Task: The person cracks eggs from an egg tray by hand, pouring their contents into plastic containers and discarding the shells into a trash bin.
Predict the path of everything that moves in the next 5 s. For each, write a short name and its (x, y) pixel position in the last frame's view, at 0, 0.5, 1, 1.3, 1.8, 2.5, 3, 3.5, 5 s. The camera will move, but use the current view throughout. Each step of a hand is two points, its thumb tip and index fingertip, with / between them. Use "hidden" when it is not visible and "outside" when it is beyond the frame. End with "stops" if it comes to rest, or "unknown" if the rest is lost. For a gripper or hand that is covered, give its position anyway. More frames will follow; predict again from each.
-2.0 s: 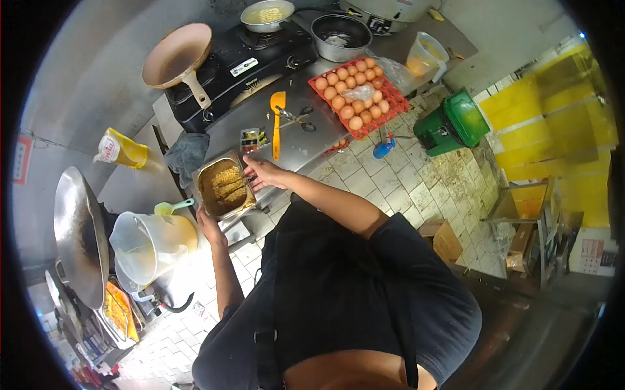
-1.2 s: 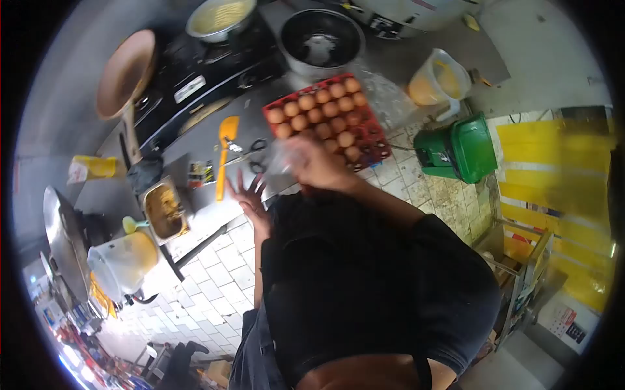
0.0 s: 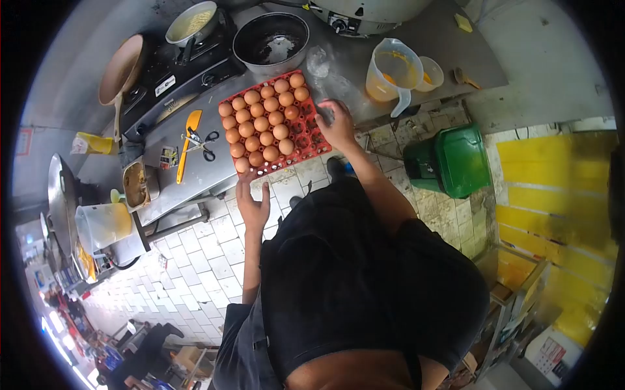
brown egg: (302, 94) (302, 94) (301, 93) (331, 116) (415, 128) (437, 77) (439, 67) (436, 54) hidden
left hand: (265, 183)/(253, 170) (321, 114)/(311, 97) (306, 98)/(301, 86) (351, 125)/(333, 96) (320, 126)/(317, 119) (411, 107)/(412, 93) (451, 81)/(444, 67) (447, 66)/(440, 51) (302, 81)/(290, 71)
right hand: (318, 115)/(323, 105) (339, 107)/(350, 78) (353, 126)/(353, 106) (348, 124)/(349, 99) (408, 123)/(406, 121) (455, 64)/(434, 63) (447, 59)/(440, 53) (447, 44)/(435, 54) (457, 184)/(451, 194)

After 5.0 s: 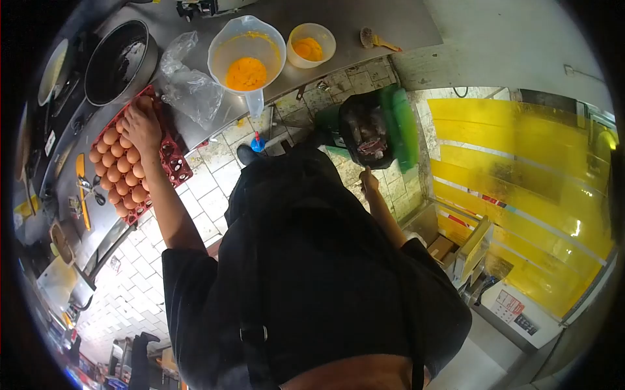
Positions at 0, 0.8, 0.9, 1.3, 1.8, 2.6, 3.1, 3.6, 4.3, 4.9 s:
small plastic cup: (311, 46) (311, 46) (311, 46) (311, 46) (311, 46) (311, 46) (311, 46) (311, 46) (323, 26) (267, 40)
brown egg: (145, 102) (285, 136) (303, 117) (351, 60) (343, 22) (326, 14) (385, 40) hidden hidden hidden
left hand: (148, 104)/(134, 97) (295, 140)/(269, 106) (295, 141)/(270, 111) (331, 125)/(323, 103) (348, 31)/(340, 11) (330, 22)/(324, 7) (349, 38)/(359, 2) (152, 164)/(136, 162) (151, 145)/(133, 150) (146, 144)/(131, 148)
right hand: (366, 165)/(360, 177) (291, 143)/(279, 121) (305, 125)/(301, 103) (342, 57)/(349, 47) outside/(328, 17) (332, 1)/(327, 20) (398, 29)/(384, 27) (346, 89)/(370, 75) (315, 52)/(347, 44) (285, 70)/(272, 29)

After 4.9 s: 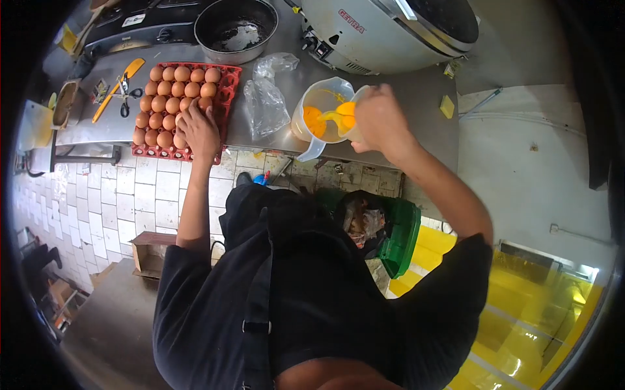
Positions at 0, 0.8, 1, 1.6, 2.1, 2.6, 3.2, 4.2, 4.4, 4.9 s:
small plastic cup: (357, 114) (398, 125) (375, 135) stops
brown egg: (204, 104) (247, 155) (265, 163) (380, 169) (381, 163) (406, 132) (387, 121) hidden hidden hidden
left hand: (210, 108)/(197, 99) (231, 154)/(253, 154) (251, 163)/(265, 162) (375, 196)/(368, 149) (365, 204)/(376, 176) (405, 142)/(410, 120) (394, 135)/(391, 119) (403, 194)/(428, 154) (219, 147)/(214, 136) (181, 176)/(173, 167)
right hand: (357, 143)/(370, 111) (397, 136)/(411, 127) (364, 147)/(380, 141) (369, 175)/(379, 162) (379, 161)/(385, 154) (431, 121)/(403, 120) (405, 108)/(379, 122) (398, 150)/(398, 144) (398, 167)/(402, 164) (386, 121)/(389, 118)

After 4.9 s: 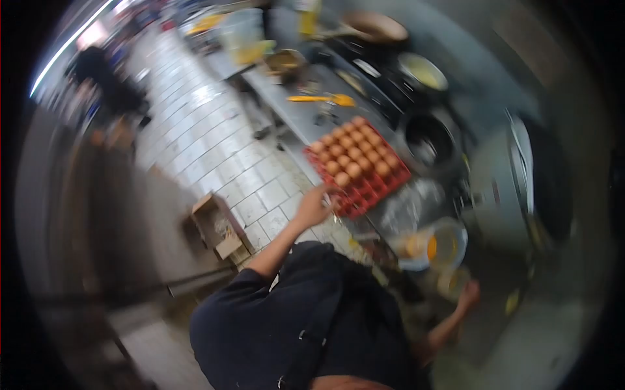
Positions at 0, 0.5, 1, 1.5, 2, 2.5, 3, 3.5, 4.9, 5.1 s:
brown egg: (353, 171) (353, 171) (353, 171) (353, 171) (354, 171) (410, 247) (458, 309) (440, 302) hidden hidden
left hand: (335, 200)/(336, 190) (337, 188)/(338, 184) (350, 210)/(352, 203) (346, 181)/(344, 171) (347, 182)/(348, 173) (409, 261)/(421, 222) (387, 223)/(391, 222) (376, 219)/(380, 217) unknown
right hand: (467, 282)/(470, 281) (460, 281)/(462, 280) (457, 273)/(456, 271) (450, 311)/(459, 316) (451, 314)/(457, 320) (396, 250)/(413, 240) (461, 301)/(466, 305) (443, 293)/(448, 298) (437, 284)/(446, 286) unknown

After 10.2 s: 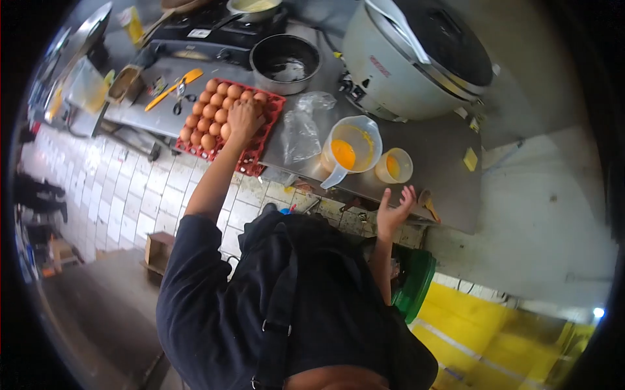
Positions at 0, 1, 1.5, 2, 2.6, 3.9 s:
brown egg: (254, 109) (405, 206) (420, 186) (418, 158) (430, 183) hidden
brown egg: (261, 97) (261, 97) (261, 97) (261, 97) (261, 97) (397, 197)
left hand: (260, 116)/(251, 103) (397, 208)/(396, 192) (416, 190)/(419, 173) (413, 162)/(419, 150) (418, 169)/(430, 145) (381, 210)/(384, 179)
right hand: (389, 190)/(406, 187) (392, 203)/(408, 196) (428, 181)/(421, 176) (429, 144)/(415, 159) (430, 179)/(428, 172) (396, 192)/(409, 184)

